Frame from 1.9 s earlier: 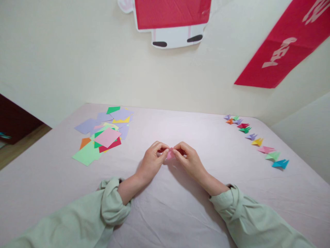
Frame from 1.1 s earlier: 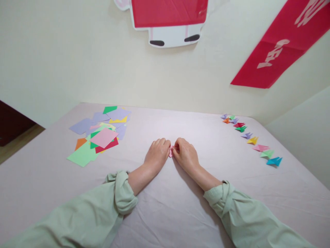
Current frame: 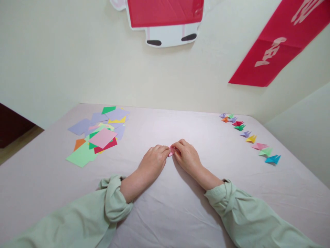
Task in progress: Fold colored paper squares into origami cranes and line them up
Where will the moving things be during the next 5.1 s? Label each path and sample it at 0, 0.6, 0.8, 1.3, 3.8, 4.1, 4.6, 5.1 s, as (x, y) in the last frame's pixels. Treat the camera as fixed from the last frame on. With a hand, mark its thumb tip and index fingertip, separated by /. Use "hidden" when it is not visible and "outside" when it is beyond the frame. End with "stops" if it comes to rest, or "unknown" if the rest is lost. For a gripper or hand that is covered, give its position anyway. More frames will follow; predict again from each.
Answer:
folded pink origami paper: (171, 151) (171, 150) (171, 150) (171, 150) (169, 150) (171, 151) (170, 150) (169, 142)
left hand: (165, 157)/(172, 152) (166, 156)/(171, 154) (166, 156)/(171, 154) (167, 157)/(171, 154) (161, 169)/(163, 177) (172, 155)/(171, 151) (171, 153)/(173, 146) (170, 145)/(169, 146)
right hand: (176, 149)/(172, 148) (182, 156)/(174, 152) (182, 158)/(175, 154) (177, 162)/(170, 158) (180, 157)/(175, 157) (184, 154)/(178, 152) (180, 149)/(173, 148) (177, 146)/(174, 148)

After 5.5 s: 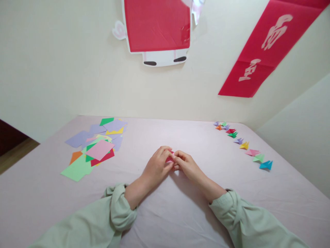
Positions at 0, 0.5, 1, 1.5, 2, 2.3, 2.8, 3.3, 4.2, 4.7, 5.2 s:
left hand: (172, 162)/(174, 159) (169, 157)/(169, 156) (171, 158)/(170, 160) (172, 159)/(171, 161) (172, 159)/(170, 161) (171, 157)/(168, 159) (170, 153)/(172, 156) (170, 154)/(171, 160) (170, 156)/(172, 158) stops

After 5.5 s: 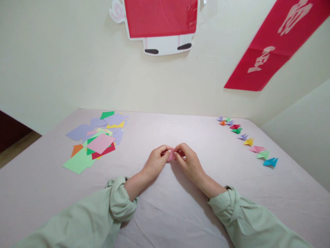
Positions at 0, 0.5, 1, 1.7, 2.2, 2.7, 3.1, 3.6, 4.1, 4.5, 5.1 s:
left hand: (172, 152)/(176, 153) (171, 151)/(174, 155) (171, 150)/(174, 151) (171, 149)/(173, 151) (171, 149)/(172, 152) (171, 150)/(173, 153) (169, 148)/(171, 150) (172, 154)/(173, 155) (167, 150)/(166, 150) (166, 148)/(165, 148) (165, 153)/(168, 151)

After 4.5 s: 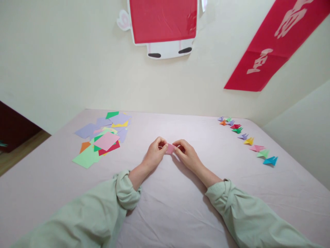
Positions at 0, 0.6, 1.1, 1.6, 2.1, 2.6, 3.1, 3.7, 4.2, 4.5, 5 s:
left hand: (167, 146)/(166, 146) (166, 150)/(169, 149) (167, 151)/(171, 149) (166, 151)/(171, 147) (166, 150)/(172, 148) (166, 153)/(172, 150) (170, 150)/(170, 152) (169, 143)/(167, 145) (168, 140)/(169, 140) (168, 142)/(170, 141) (166, 147)/(170, 145)
right hand: (176, 149)/(174, 148) (175, 150)/(173, 152) (176, 151)/(174, 153) (174, 150)/(172, 151) (175, 150)/(172, 152) (176, 149)/(173, 151) (174, 150)/(173, 152) (174, 143)/(176, 146) (176, 139)/(177, 143) stops

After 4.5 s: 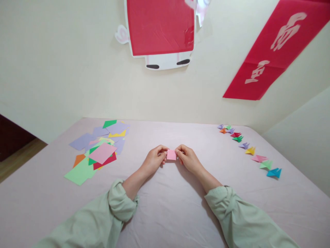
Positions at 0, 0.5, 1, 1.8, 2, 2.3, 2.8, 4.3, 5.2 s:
folded pink origami paper: (171, 155) (172, 156) (172, 154) (169, 150) (169, 151) (171, 148) (173, 151) stops
left hand: (167, 153)/(170, 151) (166, 158)/(170, 156) (168, 154)/(170, 157) (167, 149)/(165, 156) (167, 149)/(164, 157) (168, 152)/(169, 157) (170, 154)/(169, 159) (173, 153)/(171, 159) (174, 154)/(172, 160)
right hand: (176, 150)/(177, 155) (176, 151)/(176, 156) (175, 153)/(173, 154) (176, 154)/(173, 149) (175, 155)/(173, 147) (175, 153)/(175, 152) (175, 152)/(175, 146) (174, 151)/(176, 155) (174, 150)/(177, 153)

